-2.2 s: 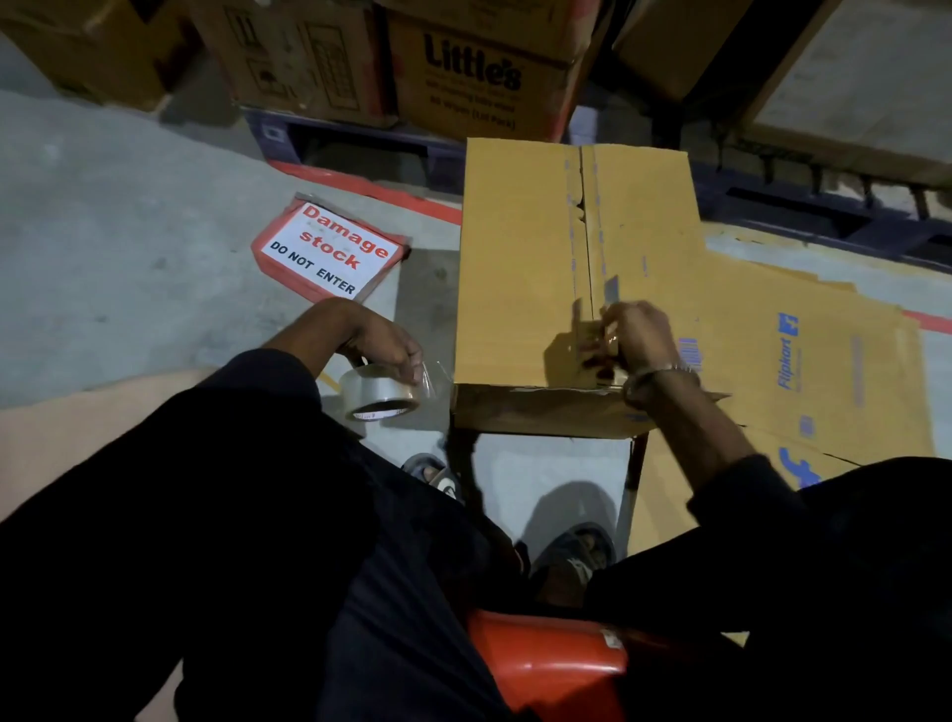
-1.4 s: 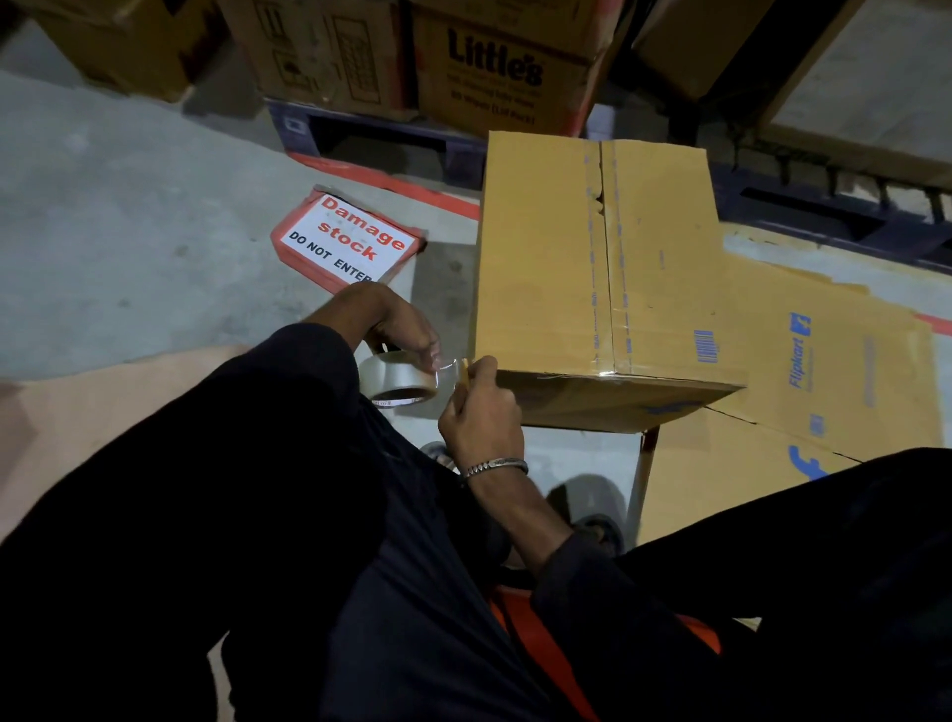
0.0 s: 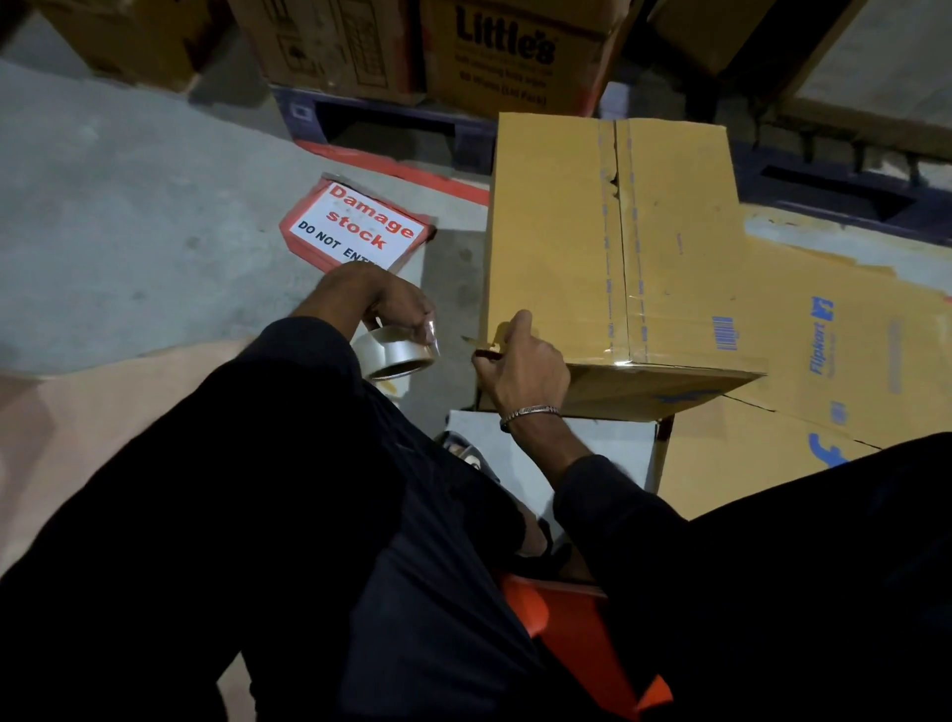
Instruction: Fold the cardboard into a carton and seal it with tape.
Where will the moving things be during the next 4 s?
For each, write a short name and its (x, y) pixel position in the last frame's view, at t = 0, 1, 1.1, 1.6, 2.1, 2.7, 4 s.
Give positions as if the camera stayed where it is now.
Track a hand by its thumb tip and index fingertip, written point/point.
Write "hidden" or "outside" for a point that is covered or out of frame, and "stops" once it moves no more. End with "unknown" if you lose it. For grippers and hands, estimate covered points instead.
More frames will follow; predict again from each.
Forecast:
brown cardboard carton: (614, 260) (626, 269) (626, 269) (616, 263) (617, 265) (624, 318) (626, 299)
roll of clear tape: (394, 353) (398, 355) (416, 347) (464, 262) (474, 275) (459, 324) (616, 213)
small knife with tan handle: (494, 348) (520, 333) (568, 311) (695, 240) (692, 263) (692, 327) (691, 315)
left hand: (424, 340)/(429, 341) (429, 335)/(432, 336) (435, 321)/(440, 322) (466, 251)/(472, 241) (475, 257)/(483, 247) (458, 307)/(467, 295) (638, 192)/(648, 192)
right hand: (478, 357)/(517, 336) (505, 354)/(523, 332) (550, 321)/(561, 322) (692, 273)/(719, 241) (716, 258)/(740, 273) (711, 332)/(739, 340) (648, 196)/(633, 161)

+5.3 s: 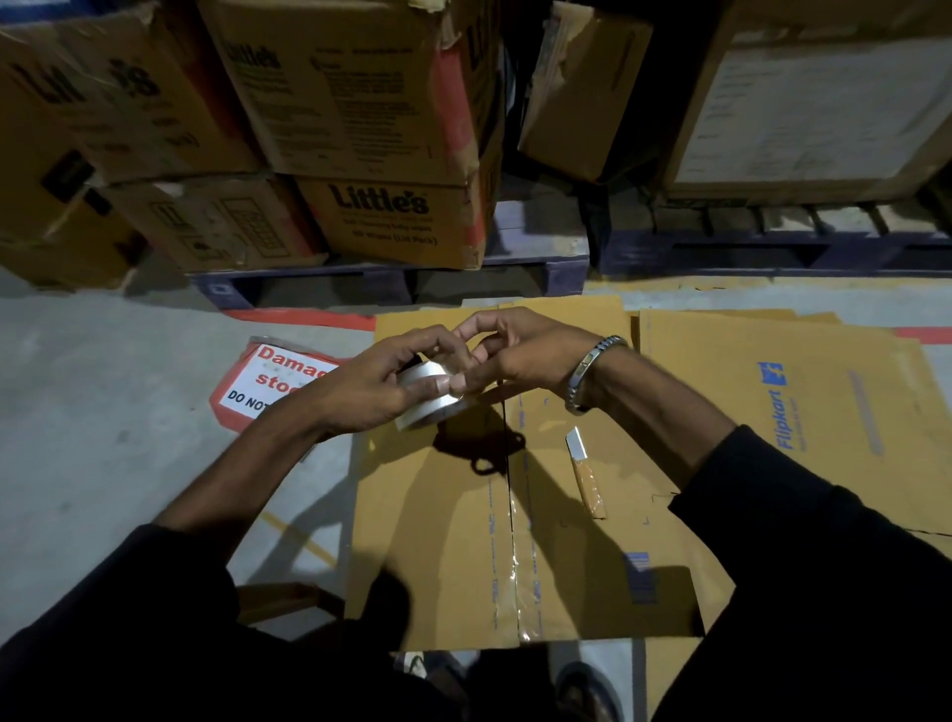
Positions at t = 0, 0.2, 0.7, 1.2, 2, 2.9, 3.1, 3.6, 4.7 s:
roll of clear tape: (428, 396) (428, 394) (422, 394) (442, 390) (430, 408) (417, 407) (423, 398) (470, 411) (473, 380)
left hand: (460, 382)/(469, 370) (463, 378)/(471, 364) (464, 386)/(465, 361) (473, 384)/(475, 364) (458, 400)/(467, 370) (462, 380)/(454, 365) (468, 393)/(467, 368) (486, 400)/(502, 341) (478, 333)/(491, 306)
right hand: (458, 389)/(451, 354) (472, 385)/(469, 351) (470, 379)/(495, 325) (492, 380)/(487, 349) (481, 392)/(464, 351) (462, 364)/(471, 294) (487, 380)/(470, 345) (484, 356)/(485, 338) (504, 324)/(498, 315)

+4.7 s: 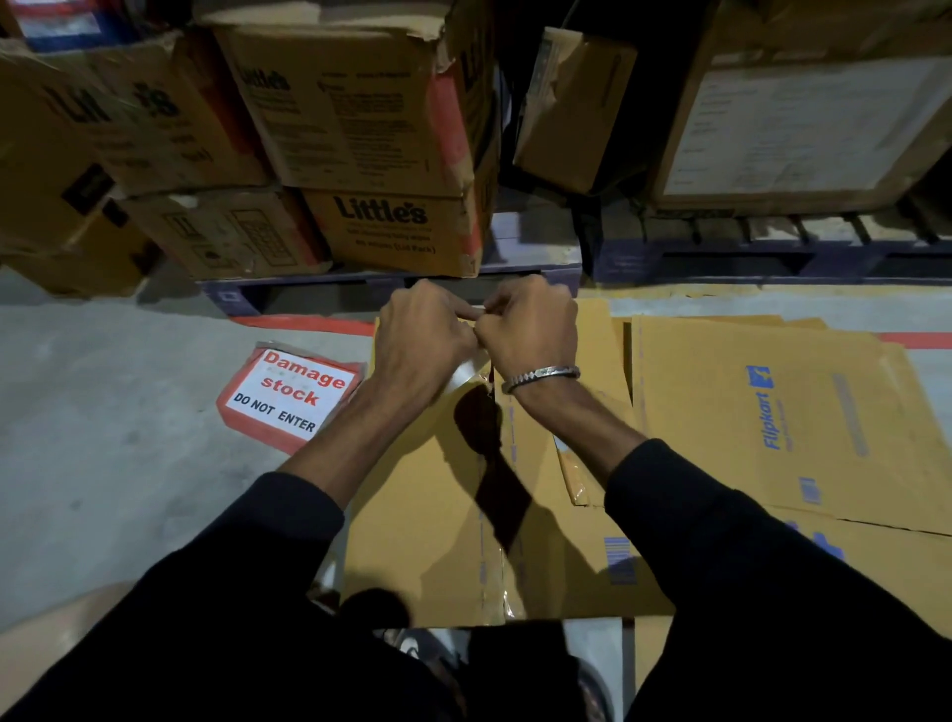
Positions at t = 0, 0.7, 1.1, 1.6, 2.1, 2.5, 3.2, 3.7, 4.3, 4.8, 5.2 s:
roll of clear tape: (461, 372) (473, 396) (449, 369) (418, 367) (390, 347) (370, 334) (344, 304) (328, 315) (339, 334) (349, 348) (347, 352)
left hand: (466, 328)/(478, 304) (488, 344)/(498, 369) (462, 336)/(467, 321) (441, 322)/(441, 327) (429, 325)/(403, 344) (404, 328)/(369, 338) (376, 298)/(338, 311) (357, 306)/(329, 314) (368, 313)/(345, 330) (371, 315)/(352, 339) (369, 315)/(345, 342)
right hand: (490, 320)/(485, 313) (511, 318)/(496, 323) (560, 311)/(563, 294) (568, 310)/(567, 300) (573, 317)/(572, 315) (601, 314)/(600, 307) (640, 287)/(648, 283) (637, 286)/(659, 274) (627, 304)/(640, 296) (608, 325)/(611, 334) (608, 313)/(603, 320)

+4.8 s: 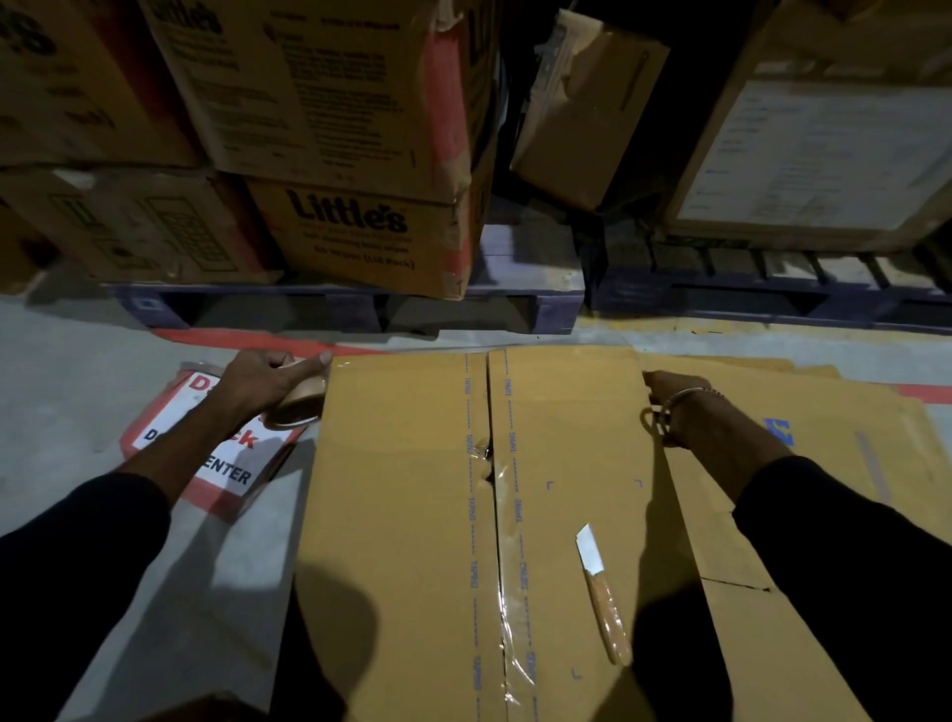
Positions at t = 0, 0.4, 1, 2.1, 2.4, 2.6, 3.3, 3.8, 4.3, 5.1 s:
roll of clear tape: (295, 397) (292, 403) (295, 404) (299, 406) (293, 404) (289, 413) (268, 397) (275, 410) (262, 415) (259, 410)
small knife with tan handle: (602, 595) (602, 595) (602, 595) (602, 595) (602, 595) (602, 595) (602, 595) (602, 595) (605, 581) (497, 477)
left hand: (329, 353)/(300, 384) (325, 353)/(290, 389) (329, 352)/(297, 393) (317, 366)/(316, 391) (303, 377)/(306, 398) (321, 377)/(301, 408) (283, 370)/(301, 358) (299, 364)/(309, 369) (297, 373)/(301, 377) (297, 371)/(294, 376)
right hand: (635, 379)/(637, 390) (641, 366)/(637, 377) (494, 313)/(514, 299) (599, 331)/(604, 351) (615, 334)/(625, 364) (622, 334)/(633, 367) (331, 360)/(348, 373) (472, 444)/(491, 411) (562, 620)/(610, 571) (481, 476)/(477, 460)

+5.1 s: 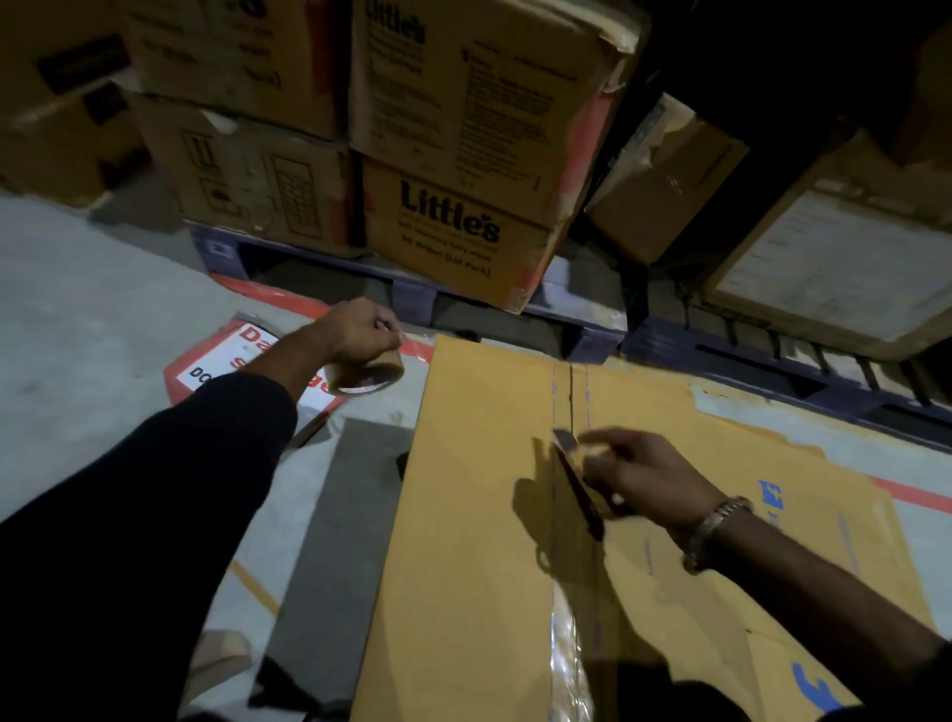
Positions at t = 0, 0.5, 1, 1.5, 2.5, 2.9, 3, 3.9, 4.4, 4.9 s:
roll of clear tape: (364, 368) (352, 364) (352, 363) (348, 357) (314, 321) (335, 279) (346, 277) hidden outside hidden
small knife with tan handle: (580, 469) (433, 341) (417, 340) (428, 345) (443, 334) (527, 403) (560, 438) outside outside outside
left hand: (404, 341)/(402, 345) (396, 340)/(393, 343) (397, 337)/(394, 340) (390, 332)/(387, 334) (374, 326)/(340, 311) (387, 284)/(363, 286) (399, 275)/(378, 284) outside outside outside
right hand: (587, 460)/(578, 448) (428, 353)/(429, 349) (411, 351)/(413, 352) (414, 379)/(420, 376) (406, 343)/(453, 329) (492, 399)/(523, 402) (516, 437)/(545, 435) outside outside outside

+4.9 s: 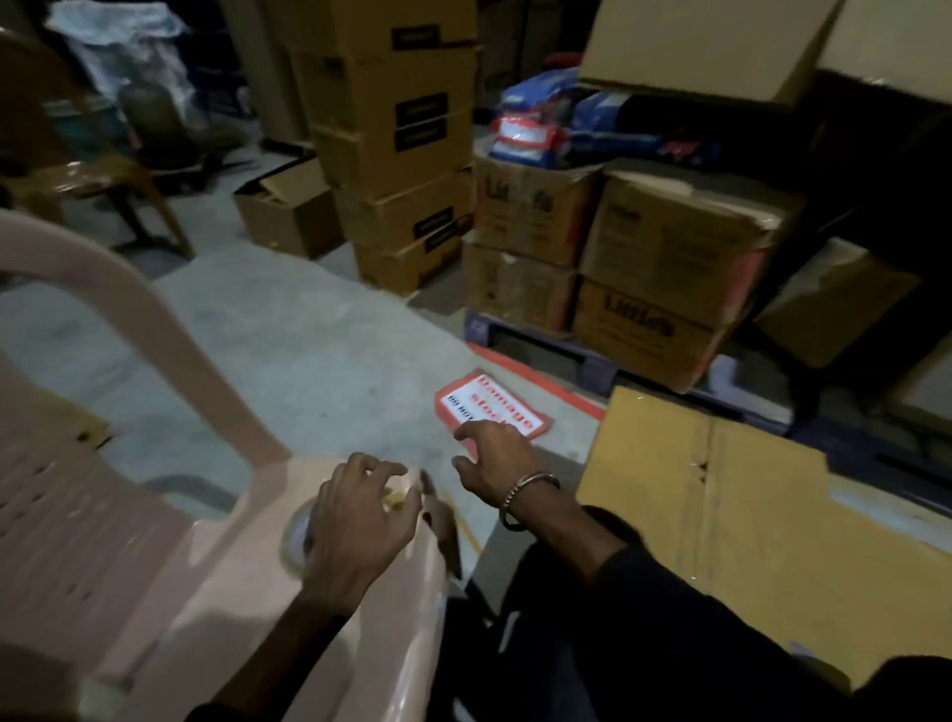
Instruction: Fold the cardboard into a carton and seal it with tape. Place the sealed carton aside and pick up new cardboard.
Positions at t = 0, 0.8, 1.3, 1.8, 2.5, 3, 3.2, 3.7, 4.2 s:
brown cardboard carton: (702, 529) (702, 529) (702, 529) (696, 523) (802, 452) (748, 500) (743, 501) stops
left hand: (429, 482)/(418, 468) (693, 430)/(688, 408) (660, 398)/(644, 398) (633, 384)/(615, 403) (657, 334)/(667, 350) (672, 490)/(601, 445) (670, 492)/(598, 436) (677, 479)/(589, 433) (673, 476)/(612, 441)
right hand: (470, 449)/(469, 423) (726, 438)/(725, 435) (713, 408)/(711, 422) (802, 441)/(807, 467) outside (772, 511)/(888, 541) (752, 511)/(869, 528) (784, 487)/(868, 504) (782, 479)/(836, 483)

